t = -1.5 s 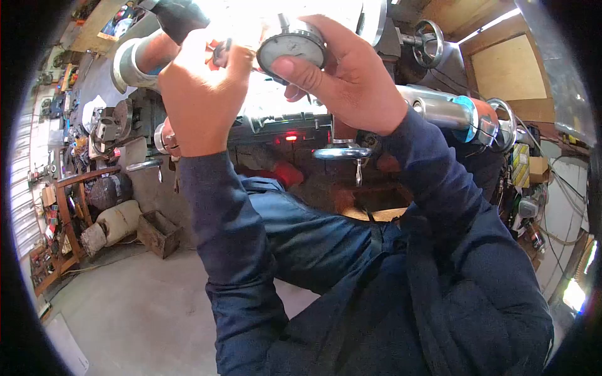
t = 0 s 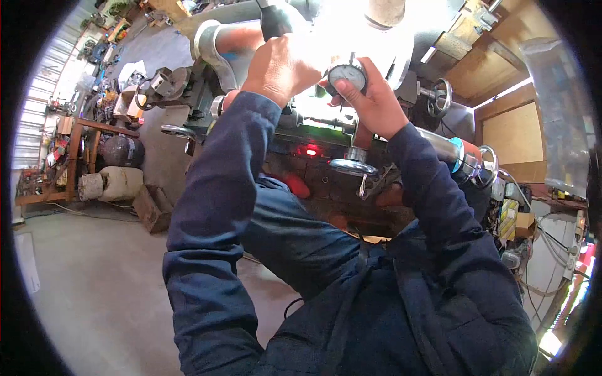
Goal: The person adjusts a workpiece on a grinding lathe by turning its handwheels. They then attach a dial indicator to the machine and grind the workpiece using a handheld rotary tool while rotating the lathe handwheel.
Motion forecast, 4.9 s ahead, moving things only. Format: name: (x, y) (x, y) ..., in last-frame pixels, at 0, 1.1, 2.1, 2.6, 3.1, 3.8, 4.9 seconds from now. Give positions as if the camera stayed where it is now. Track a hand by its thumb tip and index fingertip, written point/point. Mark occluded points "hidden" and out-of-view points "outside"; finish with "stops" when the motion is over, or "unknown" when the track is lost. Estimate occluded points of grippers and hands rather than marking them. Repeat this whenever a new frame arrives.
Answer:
left hand: (325, 61)/(312, 55) (312, 68)/(295, 61) (309, 65)/(293, 63) (311, 65)/(295, 64) (314, 65)/(302, 62) (236, 85)/(238, 83) (210, 93)/(222, 93)
right hand: (336, 84)/(338, 71) (338, 83)/(336, 73) (335, 84)/(339, 69) (334, 84)/(338, 66) (335, 84)/(340, 64) (347, 111)/(358, 70) (507, 174)/(503, 170)

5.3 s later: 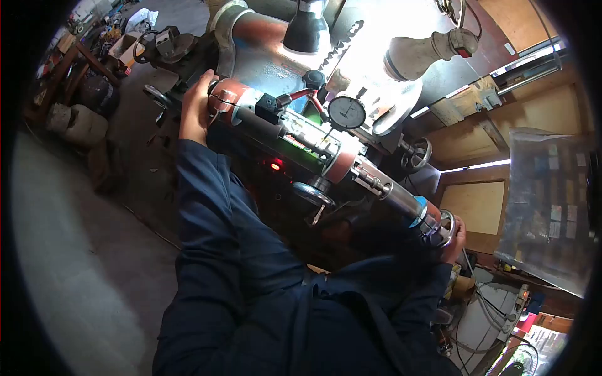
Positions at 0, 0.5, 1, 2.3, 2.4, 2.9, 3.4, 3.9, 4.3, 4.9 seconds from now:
blue and black handheld tool: hidden hidden hidden hidden hidden hidden (354, 230) (257, 148) (270, 143) (282, 146)
left hand: (209, 70)/(219, 77) (208, 71)/(218, 78) (220, 89)/(224, 78) (367, 256)/(372, 253) (368, 254)/(371, 252) (332, 195)/(331, 191) (373, 241)/(371, 222) (283, 148)/(248, 129) (291, 147)/(263, 126) (302, 149)/(280, 132)
right hand: (455, 221)/(451, 217) (438, 247)/(434, 247) (435, 230)/(431, 228) (426, 302)/(431, 301) (418, 304)/(424, 305) (435, 293)/(437, 295) (436, 248)/(452, 235) (470, 201)/(462, 199) (438, 214)/(435, 209) (447, 233)/(445, 221)

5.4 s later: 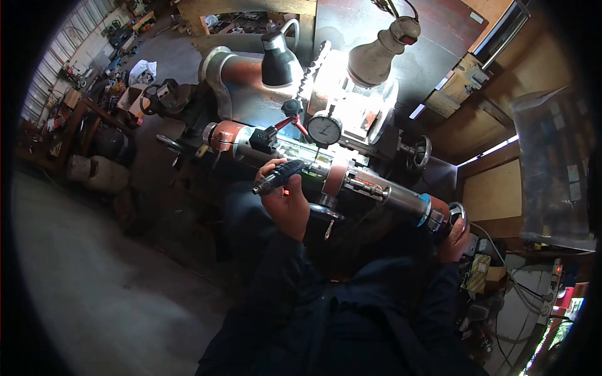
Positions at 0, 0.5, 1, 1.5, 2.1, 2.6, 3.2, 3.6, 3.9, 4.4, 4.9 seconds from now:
blue and black handheld tool: (278, 177) (273, 175) (289, 178) (303, 176) (278, 182) (306, 184) (277, 173) (289, 179) (304, 177) (304, 178) (277, 188)
left hand: (296, 175)/(277, 164) (289, 174)/(272, 161) (308, 177)/(292, 166) (317, 178)/(301, 165) (300, 177)/(277, 169) (318, 181)/(305, 170) (277, 181)/(271, 161) (305, 182)/(291, 164) (312, 181)/(306, 165) (315, 184)/(307, 168) (294, 182)/(275, 173)
right hand: (461, 219)/(456, 214) (462, 211)/(457, 210) (461, 224)/(459, 216) (460, 224)/(458, 216) (459, 226)/(457, 218) (453, 234)/(456, 223) (450, 234)/(456, 225) (451, 234)/(453, 225) (452, 235)/(453, 226) (450, 234)/(455, 225) (461, 233)/(459, 219)

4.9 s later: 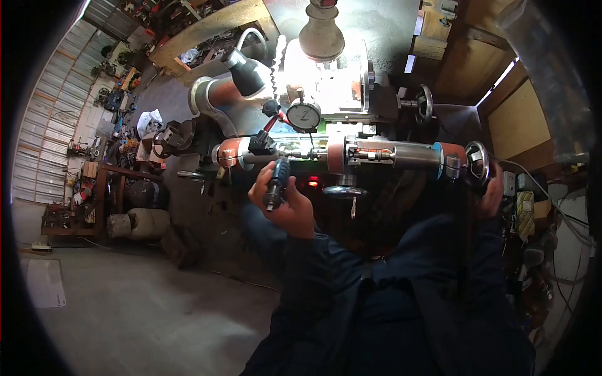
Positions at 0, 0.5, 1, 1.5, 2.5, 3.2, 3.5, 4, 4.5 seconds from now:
blue and black handheld tool: (277, 183) (274, 183) (277, 182) (279, 179) (285, 173) (298, 168) (293, 174) (270, 190) (276, 188)
left hand: (292, 173)/(272, 171) (288, 174)/(266, 173) (292, 174)/(272, 171) (294, 170)/(273, 167) (299, 168)/(283, 160) (311, 167)/(293, 158) (309, 167)/(286, 161) (286, 185)/(260, 179) (291, 183)/(266, 177)
right hand: (488, 174)/(482, 160) (494, 166)/(489, 166) (475, 157)/(471, 156) (488, 180)/(485, 180) (476, 168)/(469, 172) (475, 157)/(473, 150) (473, 157)/(472, 150) (474, 167)/(473, 163) (491, 149)/(487, 151)

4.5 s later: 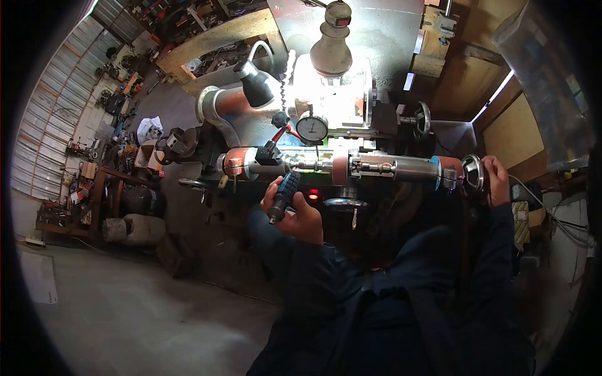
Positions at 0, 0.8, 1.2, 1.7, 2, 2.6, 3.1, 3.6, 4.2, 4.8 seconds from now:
blue and black handheld tool: (284, 196) (284, 194) (282, 193) (299, 184) (307, 180) (312, 183) (274, 205) (277, 196) (280, 191) (286, 188)
left hand: (299, 191)/(274, 185) (298, 188)/(278, 183) (295, 185)/(274, 181) (314, 179)/(297, 171) (321, 179)/(303, 169) (322, 182)/(303, 175) (289, 195)/(264, 193) (292, 191)/(265, 188) (293, 185)/(272, 178) (300, 182)/(282, 176)
right hand: (486, 161)/(481, 163) (479, 156)/(475, 158) (470, 184)/(466, 182) (469, 184)/(465, 182) (468, 178)/(463, 174) (464, 175)/(462, 168) (471, 188)/(468, 185) (476, 159)/(472, 160) (486, 164)/(482, 167) (469, 186)/(465, 184)

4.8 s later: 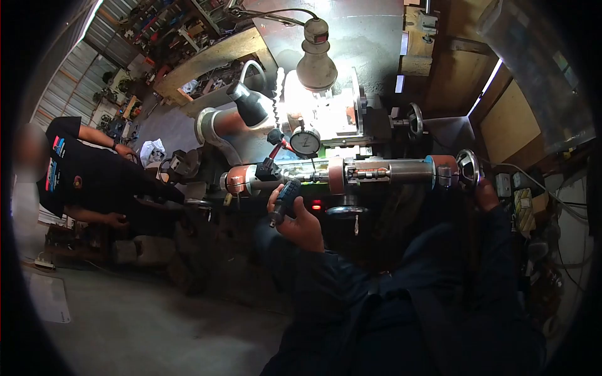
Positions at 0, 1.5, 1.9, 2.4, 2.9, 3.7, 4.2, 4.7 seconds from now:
blue and black handheld tool: (285, 201) (301, 187) (259, 220) (272, 212) (276, 209) (287, 201) (292, 198) (298, 194)
left hand: (298, 194)/(281, 190) (314, 185)/(296, 179) (271, 214)/(250, 211) (285, 208)/(263, 203) (289, 202)/(268, 200) (302, 194)/(285, 189) (307, 191)/(293, 186) (311, 190)/(296, 184)
right hand: (468, 181)/(464, 179) (465, 163)/(462, 161) (473, 185)/(471, 179) (472, 154)/(471, 156) (483, 180)/(480, 180) (484, 172)/(480, 174) (465, 171)/(464, 177) (478, 154)/(476, 157)

